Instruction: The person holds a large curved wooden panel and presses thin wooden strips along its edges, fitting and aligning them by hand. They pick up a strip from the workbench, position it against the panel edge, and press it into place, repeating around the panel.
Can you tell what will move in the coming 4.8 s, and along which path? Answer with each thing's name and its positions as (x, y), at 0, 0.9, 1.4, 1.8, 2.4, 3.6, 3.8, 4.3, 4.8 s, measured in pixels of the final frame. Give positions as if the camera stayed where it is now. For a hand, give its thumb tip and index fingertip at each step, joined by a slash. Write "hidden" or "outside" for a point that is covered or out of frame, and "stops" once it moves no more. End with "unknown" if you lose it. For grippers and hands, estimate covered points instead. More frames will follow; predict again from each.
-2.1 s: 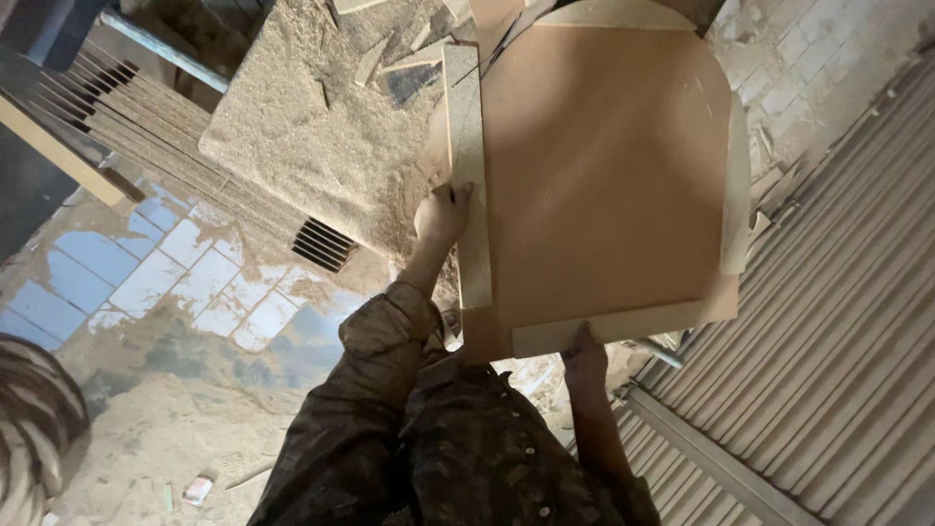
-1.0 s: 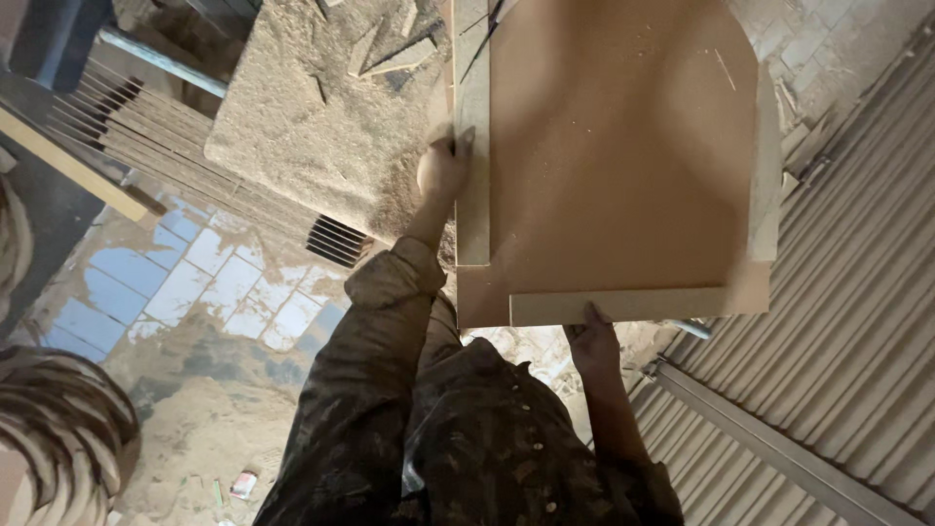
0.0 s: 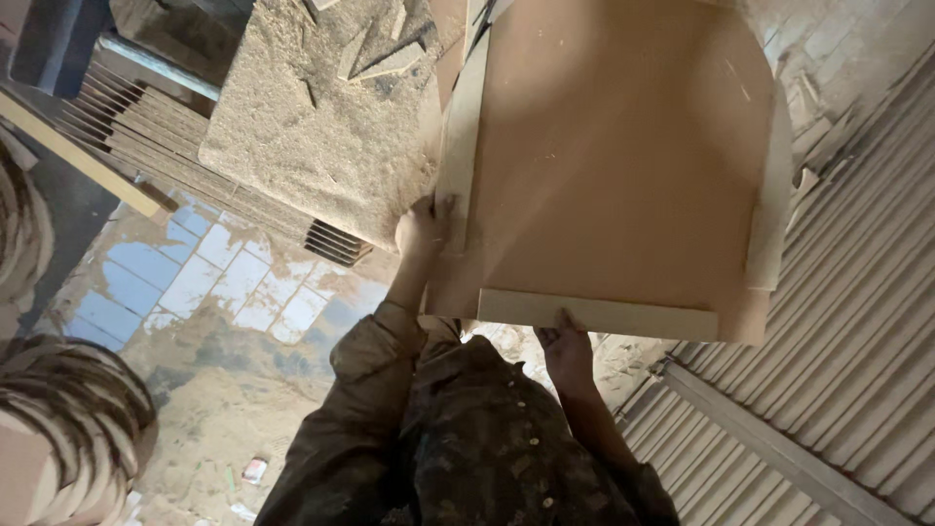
brown wooden panel with edge strips, rounded outline: (611, 161) (608, 160) (605, 164) (603, 165) (657, 90) (605, 166) (603, 166) (601, 158) (599, 165)
left hand: (453, 184)/(442, 195) (426, 136)/(421, 151) (419, 249)/(412, 268) (456, 246)/(458, 257) (499, 108)/(486, 134) (446, 228)/(450, 240) (443, 229)/(445, 244) (441, 199)/(442, 218) (469, 225)/(468, 236)
right hand: (566, 304)/(558, 296) (596, 320)/(588, 319) (586, 313)/(579, 309) (572, 307)/(565, 303) (597, 205)/(588, 203) (692, 323)/(671, 319) (688, 330)/(674, 325) (674, 329)/(655, 319) (639, 346)/(618, 331)

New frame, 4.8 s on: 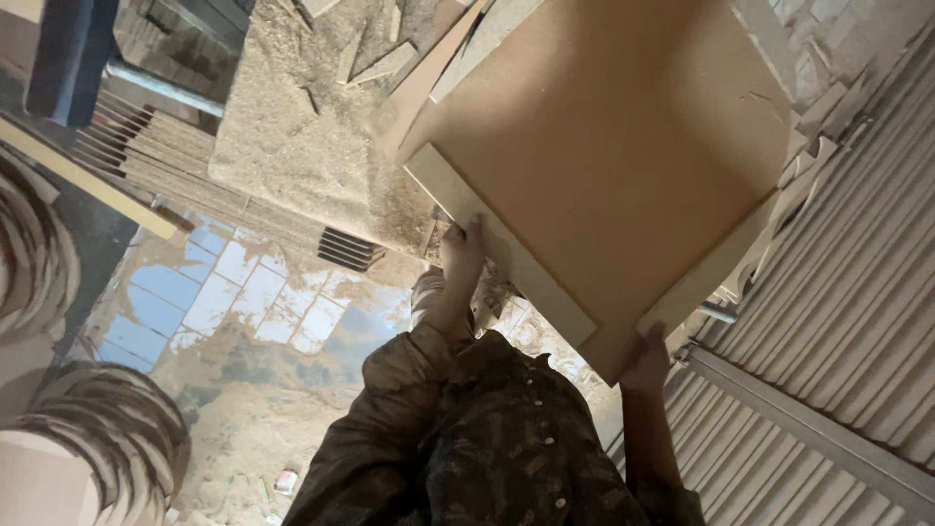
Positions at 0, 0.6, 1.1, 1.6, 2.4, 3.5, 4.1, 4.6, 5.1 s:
brown wooden panel with edge strips, rounded outline: (606, 146) (639, 89) (622, 132) (612, 146) (612, 148) (619, 149) (622, 146) (632, 119) (613, 149)
left hand: (479, 217)/(478, 229) (501, 105)/(492, 123) (484, 171)/(478, 186) (463, 172)/(462, 196) (478, 199)/(471, 213) (472, 153)/(465, 165) (457, 207)/(449, 209) (469, 156)/(461, 164) (434, 138)/(430, 160)
right hand: (662, 327)/(639, 314) (671, 272)/(651, 258) (649, 307)/(637, 299) (667, 303)/(649, 299) (629, 310)/(617, 301) (636, 297)/(626, 285) (605, 306)/(595, 297) (601, 260)/(593, 256) (560, 292)/(547, 292)

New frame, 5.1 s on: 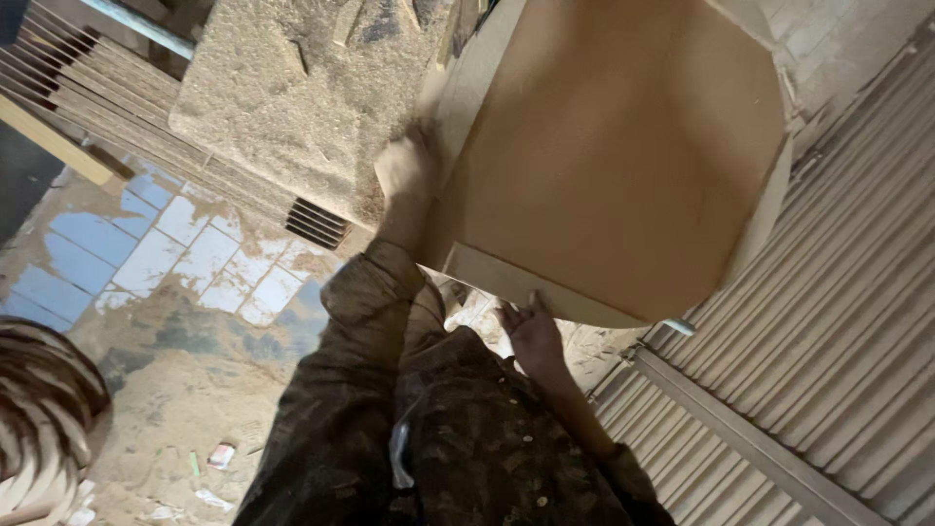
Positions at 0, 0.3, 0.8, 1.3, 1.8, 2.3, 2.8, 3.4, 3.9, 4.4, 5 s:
brown wooden panel with edge strips, rounded outline: (611, 153) (611, 133) (602, 138) (612, 120) (683, 25) (606, 144) (596, 143) (591, 142) (588, 145) (586, 144) (639, 100)
left hand: (431, 114)/(422, 137) (436, 64)/(428, 77) (452, 234)/(442, 229) (461, 194)/(456, 202) (534, 44)/(507, 69) (457, 225)/(457, 236) (453, 216)/(455, 231) (448, 207)/(448, 222) (435, 184)/(430, 202) (463, 199)/(458, 213) (499, 97)/(486, 119)
right hand: (538, 288)/(525, 287) (562, 279)/(547, 269) (550, 280)/(541, 273) (539, 259)/(532, 253) (599, 140)/(587, 129) (663, 290)/(649, 278) (642, 291)/(643, 285) (621, 307)/(629, 300) (611, 306)/(611, 301) (597, 295)/(587, 301) (610, 231)/(603, 236)

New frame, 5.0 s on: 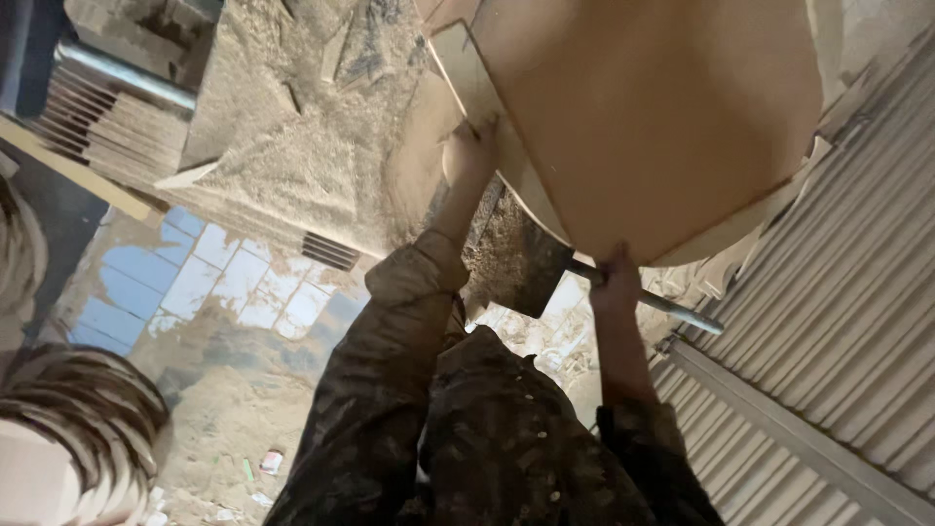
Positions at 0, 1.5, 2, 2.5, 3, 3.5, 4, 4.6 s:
brown wooden panel with edge strips, rounded outline: (643, 95) (619, 115) (627, 121) (617, 148) (627, 138) (615, 155) (620, 134) (615, 132)
left hand: (496, 107)/(486, 129) (483, 140)/(474, 159) (486, 137)/(477, 156) (468, 176)/(460, 178) (470, 140)/(470, 155) (459, 159)/(457, 178) (473, 83)/(463, 106) (457, 119)/(449, 138)
right hand: (624, 232)/(616, 237) (632, 270)/(608, 265) (634, 273)/(615, 266) (581, 298)/(576, 285) (573, 269)/(554, 265) (617, 305)/(601, 304) (596, 275)/(583, 274) (572, 285)/(560, 281)

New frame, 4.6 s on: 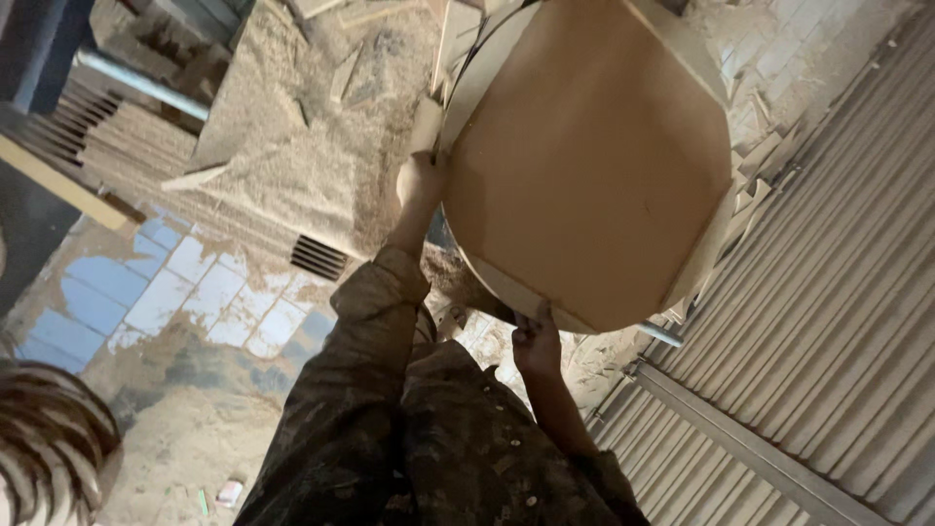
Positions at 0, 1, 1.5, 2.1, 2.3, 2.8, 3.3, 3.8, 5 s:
brown wooden panel with edge strips, rounded outline: (587, 161) (553, 288) (110, 451) outside outside outside stops
square brown wooden panel with edge strips: hidden hidden hidden hidden hidden (161, 227) (161, 227) (161, 227) (67, 301)
left hand: (449, 142)/(440, 159) (390, 285)/(404, 298) outside outside outside outside outside outside outside
right hand: (549, 297)/(538, 294) (590, 373)/(593, 356) (350, 432)/(334, 405) outside outside outside (60, 290)/(113, 271) (136, 239)/(172, 201) (137, 353)/(135, 331)

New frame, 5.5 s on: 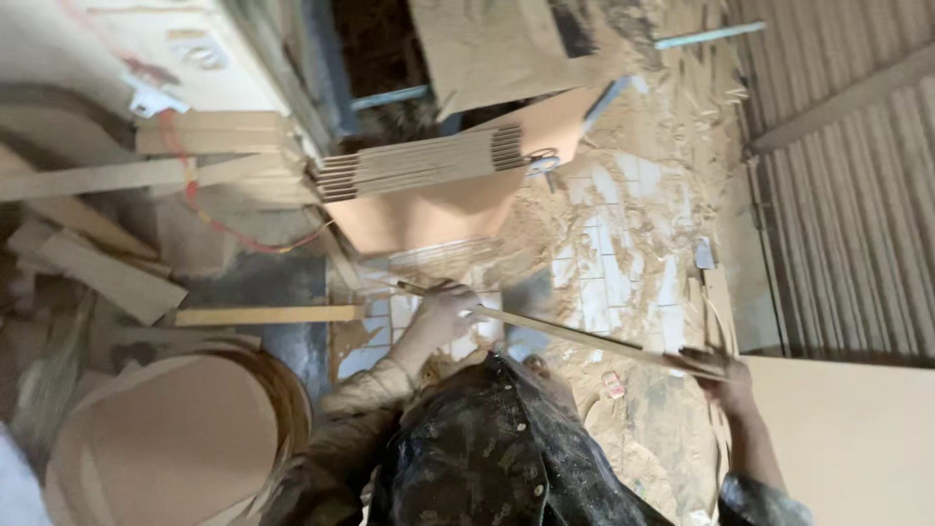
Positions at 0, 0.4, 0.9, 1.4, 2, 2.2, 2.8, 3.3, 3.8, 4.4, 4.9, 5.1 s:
square brown wooden panel with edge strips: (562, 333) (657, 381) (761, 226) (650, 94) outside outside outside outside (603, 1) outside outside outside
left hand: (479, 322)/(475, 311) (662, 356)/(664, 341) (757, 210)/(757, 207) (612, 164)/(613, 143) (603, 86)/(597, 102) (589, 76)/(575, 91) (580, 91)/(573, 105) (567, 82)/(562, 99) (561, 89)/(554, 106) (568, 82)/(566, 97) (562, 68)/(556, 81) (560, 47)/(555, 62)
right hand: (698, 359)/(684, 346) (735, 441)/(727, 434) (804, 338)/(790, 329) (775, 150)/(763, 140) (737, 22)/outside (724, 17)/outside (730, 21)/(733, 1) (719, 34)/(725, 11) (717, 46)/(725, 23) (717, 40)/(723, 20) (706, 33)/(718, 9) (704, 21)/(713, 2)

